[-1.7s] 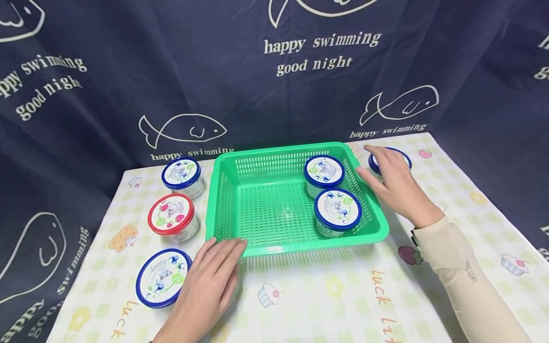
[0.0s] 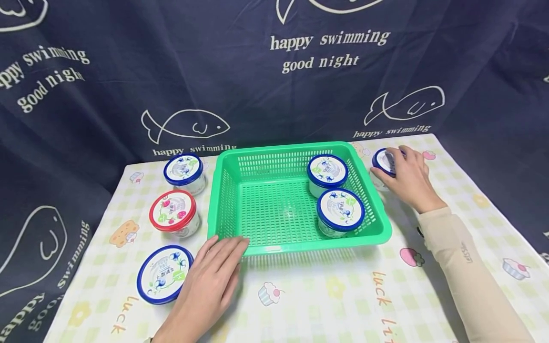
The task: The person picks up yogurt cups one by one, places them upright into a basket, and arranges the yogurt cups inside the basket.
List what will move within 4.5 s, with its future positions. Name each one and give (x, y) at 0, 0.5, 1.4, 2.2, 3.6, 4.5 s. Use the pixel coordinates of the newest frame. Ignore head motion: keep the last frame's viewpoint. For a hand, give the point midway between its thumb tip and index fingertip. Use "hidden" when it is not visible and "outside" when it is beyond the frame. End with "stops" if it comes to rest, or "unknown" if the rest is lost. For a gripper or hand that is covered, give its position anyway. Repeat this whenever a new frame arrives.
blue-lidded yogurt cup: (390, 165) (390, 165) (389, 165) (390, 166) (392, 158) (385, 148)
right hand: (386, 160) (387, 162) (387, 162) (388, 162) (393, 156) (385, 149)

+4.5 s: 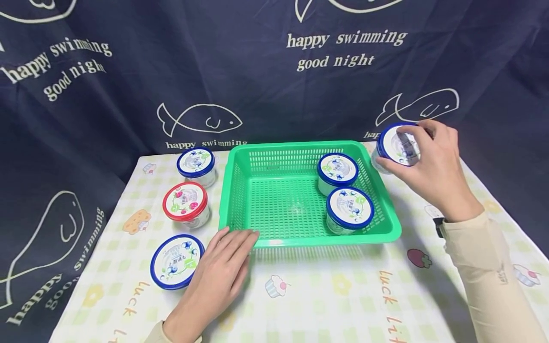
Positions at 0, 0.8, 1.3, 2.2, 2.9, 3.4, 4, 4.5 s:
blue-lidded yogurt cup: (399, 149) (371, 153) (365, 153) (345, 156) (322, 160) (307, 162) (298, 162) (294, 166)
right hand: (397, 149) (365, 155) (359, 156) (339, 160) (316, 162) (303, 163) (295, 162) (289, 167)

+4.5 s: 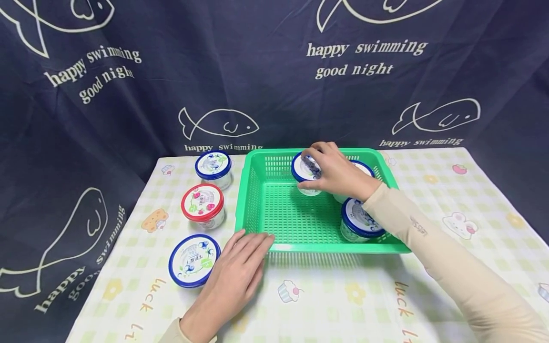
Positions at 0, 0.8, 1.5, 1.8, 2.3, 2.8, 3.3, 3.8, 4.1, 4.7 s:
right hand: (305, 172) (307, 177) (312, 173) (328, 171) (352, 190) (362, 203) (369, 216) (381, 226) (386, 231) (393, 235)

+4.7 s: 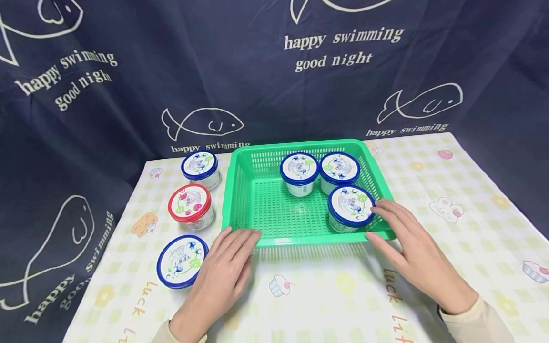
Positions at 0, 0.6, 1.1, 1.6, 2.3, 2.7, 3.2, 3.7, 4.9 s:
left hand: (261, 245) (262, 244) (262, 244) (223, 230) unknown
right hand: (377, 223) (382, 233) stops

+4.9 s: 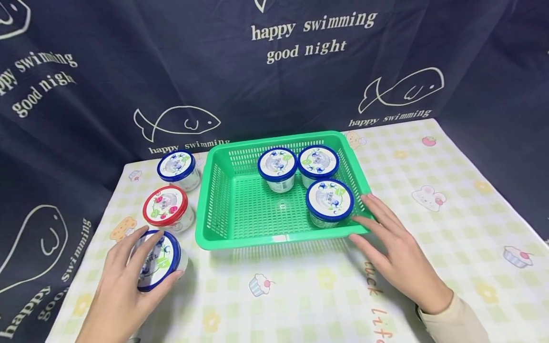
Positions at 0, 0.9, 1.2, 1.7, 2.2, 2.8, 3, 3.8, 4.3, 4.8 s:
blue-lidded yogurt cup: (156, 261) (145, 242) (152, 230) (173, 221) (206, 216) (233, 212) (240, 212) (265, 207) (270, 203) (274, 203)
left hand: (176, 256) (167, 236) (175, 224) (196, 218) (228, 214) (255, 213) (262, 215) (285, 212) (292, 207) (295, 209)

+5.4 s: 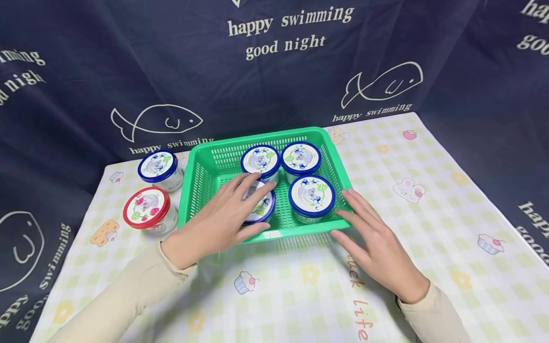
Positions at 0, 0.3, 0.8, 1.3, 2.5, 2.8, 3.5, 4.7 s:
blue-lidded yogurt cup: (255, 203) (256, 203) (259, 201) (265, 198) (268, 199) (269, 201) (262, 205) (262, 205)
left hand: (277, 205) (279, 204) (281, 205) (287, 202) (293, 205) (294, 204) (268, 208) (227, 215)

